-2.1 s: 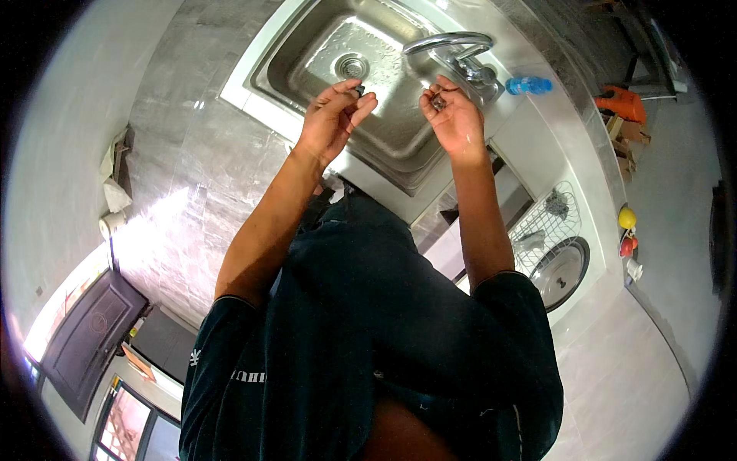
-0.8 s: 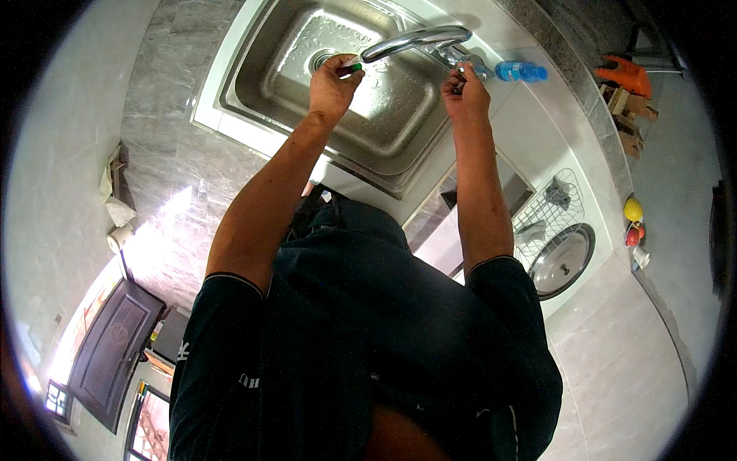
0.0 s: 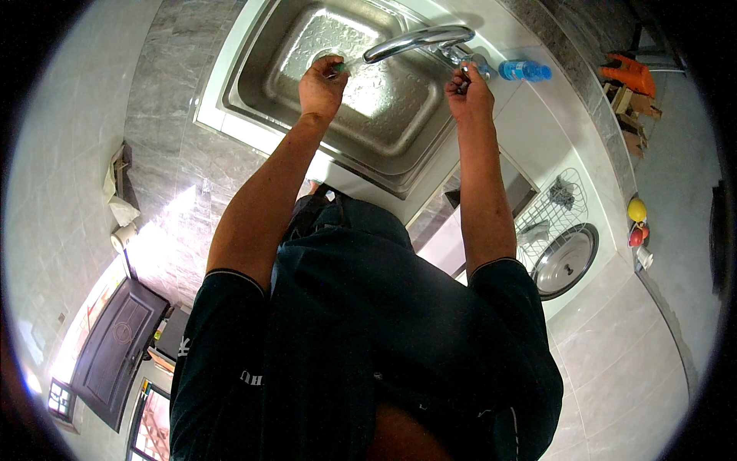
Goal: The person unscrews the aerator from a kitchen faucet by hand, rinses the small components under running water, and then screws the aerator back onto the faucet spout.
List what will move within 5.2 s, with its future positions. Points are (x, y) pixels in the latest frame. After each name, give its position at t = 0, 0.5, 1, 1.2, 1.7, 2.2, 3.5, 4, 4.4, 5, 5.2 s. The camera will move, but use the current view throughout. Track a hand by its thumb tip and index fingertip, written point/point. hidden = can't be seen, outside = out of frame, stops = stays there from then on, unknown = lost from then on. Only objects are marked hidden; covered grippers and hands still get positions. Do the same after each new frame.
green aerator insert: (341, 69) (342, 67) (344, 69) (344, 65) (344, 69) (343, 67) (329, 81) (315, 112) (257, 150) (216, 188) (231, 185)
chrome aerator housing: (463, 86) (464, 86) (463, 85) (462, 85) (462, 87) (462, 86) (455, 101) (357, 110) (290, 135) (271, 143) (349, 102)
chrome faucet lever handle: (471, 67) (472, 66) (472, 66) (472, 66) (472, 66) (472, 65) (471, 75) (446, 71) stops
left hand: (347, 75)/(340, 63) (348, 74)/(342, 61) (351, 74)/(344, 60) (348, 71)/(342, 59) (341, 73)/(340, 66) (342, 71)/(340, 60) (334, 88)/(330, 78) (318, 122)/(314, 110) (263, 160)/(254, 151) (222, 195)/(215, 188) (233, 190)/(232, 177)
right hand: (473, 65)/(463, 66) (473, 65)/(464, 66) (470, 65)/(464, 66) (470, 64)/(463, 66) (472, 65)/(464, 66) (470, 65)/(463, 65) (453, 88)/(453, 88) (368, 107)/(357, 103) (303, 132)/(291, 128) (279, 140)/(269, 129) (361, 101)/(348, 99)

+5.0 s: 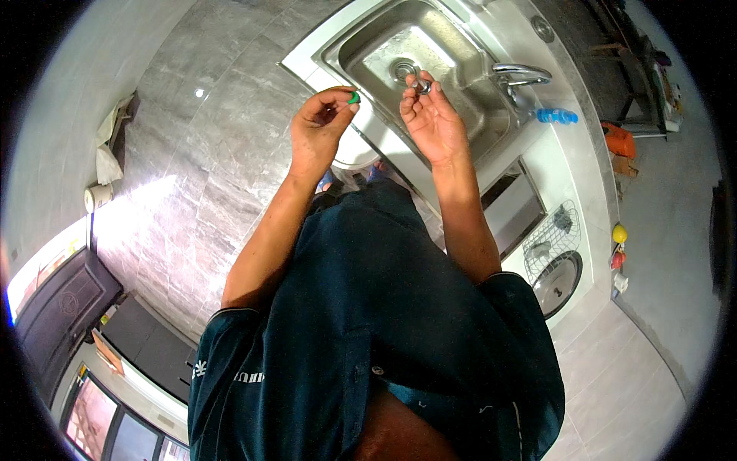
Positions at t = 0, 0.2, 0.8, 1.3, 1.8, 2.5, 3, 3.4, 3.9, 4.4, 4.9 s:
green aerator insert: (354, 98) (362, 106) (394, 109) (398, 109) (395, 108) (390, 107) (391, 108) (390, 109) (391, 108) (393, 103) (400, 102)
chrome aerator housing: (423, 86) (457, 93) (509, 105) (516, 105) (441, 74) (439, 69) (440, 70) (443, 71) (448, 68) (463, 78) (481, 90)
left hand: (354, 108)/(353, 97) (364, 111)/(364, 100) (393, 111)/(397, 105) (397, 112)/(401, 105) (394, 114)/(397, 104) (391, 112)/(392, 104) (391, 113)/(393, 104) (390, 114)/(393, 105) (391, 112)/(394, 103) (393, 109)/(394, 99) (400, 106)/(402, 98)
right hand: (438, 85)/(424, 76) (468, 96)/(456, 92) (515, 105)/(511, 102) (522, 106)/(517, 104) (447, 74)/(441, 72) (446, 70)/(441, 69) (446, 71)/(439, 69) (450, 71)/(448, 71) (455, 71)/(449, 65) (475, 99)/(471, 97) (494, 110)/(507, 104)

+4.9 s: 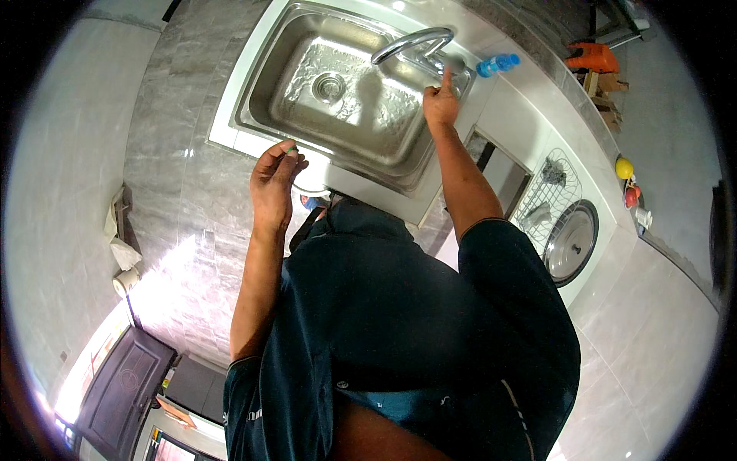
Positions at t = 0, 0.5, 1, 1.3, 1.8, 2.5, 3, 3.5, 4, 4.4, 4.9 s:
green aerator insert: (293, 151) (281, 158) (274, 160) (256, 162) (226, 182) (224, 189) (229, 182) (246, 177) (321, 117) (370, 88) hidden
chrome aerator housing: (386, 85) (406, 95) (392, 100) (344, 116) (244, 168) (234, 179) (231, 184) (247, 179) (294, 163) (375, 90) (387, 58)
left hand: (293, 156)/(294, 145) (281, 162)/(283, 152) (276, 164)/(276, 152) (260, 170)/(258, 155) (233, 191)/(224, 173) (229, 196)/(218, 181) (234, 196)/(221, 183) (246, 192)/(236, 176) (295, 177)/(290, 155) (265, 197)/(259, 180) (251, 257)/(247, 250)
right hand: (430, 89)/(444, 75) (409, 96)/(400, 80) (385, 103)/(372, 80) (339, 113)/(338, 103) (254, 162)/(245, 149) (237, 184)/(230, 166) (237, 177)/(228, 168) (249, 180)/(243, 170) (304, 158)/(299, 152) (369, 92)/(370, 85) (379, 62)/(382, 56)

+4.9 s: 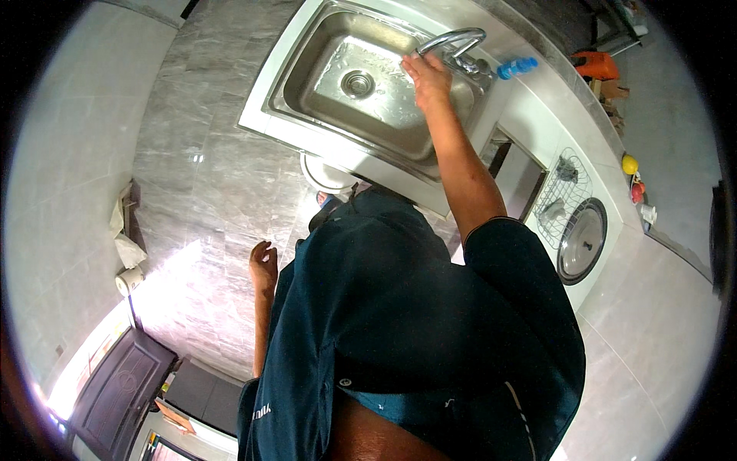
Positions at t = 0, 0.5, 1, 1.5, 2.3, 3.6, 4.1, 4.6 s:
left hand: (273, 249)/(268, 243) (273, 265)/(269, 261) (274, 276)/(271, 274) (266, 277)/(264, 274) (269, 280)/(268, 279) (274, 276)/(272, 273) (276, 277)/(274, 274) (277, 282)/(273, 279)
right hand: (413, 58)/(414, 53) (412, 56)/(415, 50) (415, 57)/(421, 53) (416, 57)/(418, 50) (424, 55)/(421, 48) (424, 49)/(421, 51) stops

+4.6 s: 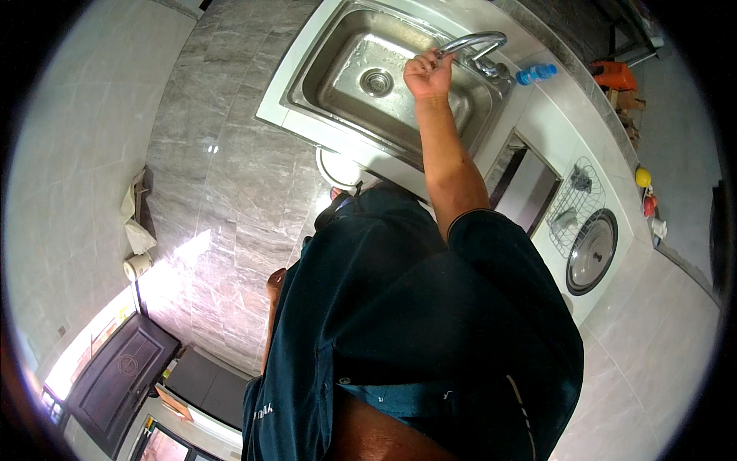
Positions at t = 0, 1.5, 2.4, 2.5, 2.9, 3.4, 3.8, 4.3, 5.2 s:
chrome aerator housing: (439, 54) (434, 55) (435, 57) (433, 55) (435, 56) (441, 62) (459, 70) (460, 67) (453, 72)
left hand: (287, 274)/(284, 271) (281, 265)/(279, 260) (282, 264)/(280, 259) (282, 265)/(280, 260) (285, 267)/(283, 262) (265, 254)/(266, 250) (177, 218)/(181, 217) (148, 193)/(150, 187) (171, 65)/(174, 66)
right hand: (449, 52)/(435, 50) (447, 51)/(435, 47) (443, 55)/(434, 52) (441, 52)/(431, 51) (443, 53)/(436, 48) (454, 58)/(446, 55) (469, 74)/(452, 63) (465, 74)/(458, 64) (451, 75)/(459, 78)

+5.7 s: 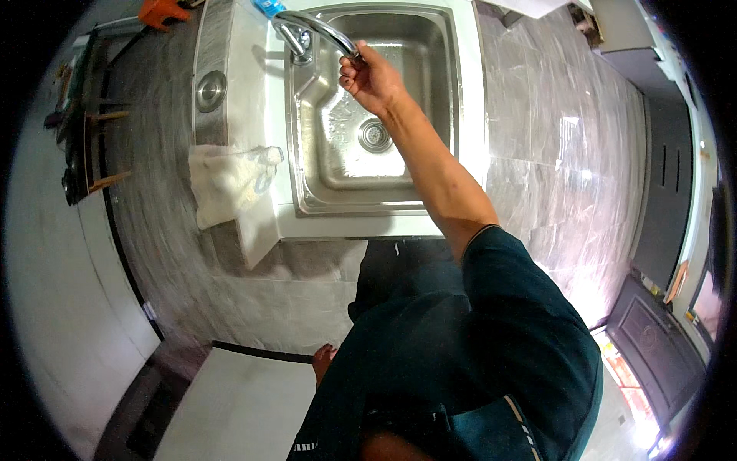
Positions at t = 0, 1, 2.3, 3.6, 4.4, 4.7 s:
chrome aerator housing: (357, 58) (347, 65) (343, 66) (344, 64) (360, 74) (371, 75)
left hand: (333, 348)/(333, 344) (158, 265)/(157, 257) (334, 70)/(333, 63) (339, 66)/(335, 55) (336, 70)/(333, 61) (336, 72)/(333, 66)
right hand: (362, 46)/(353, 52) (338, 69)/(338, 56) (351, 55)/(334, 75) (350, 63)/(333, 66) (374, 75)/(354, 69) (384, 79)/(372, 77)

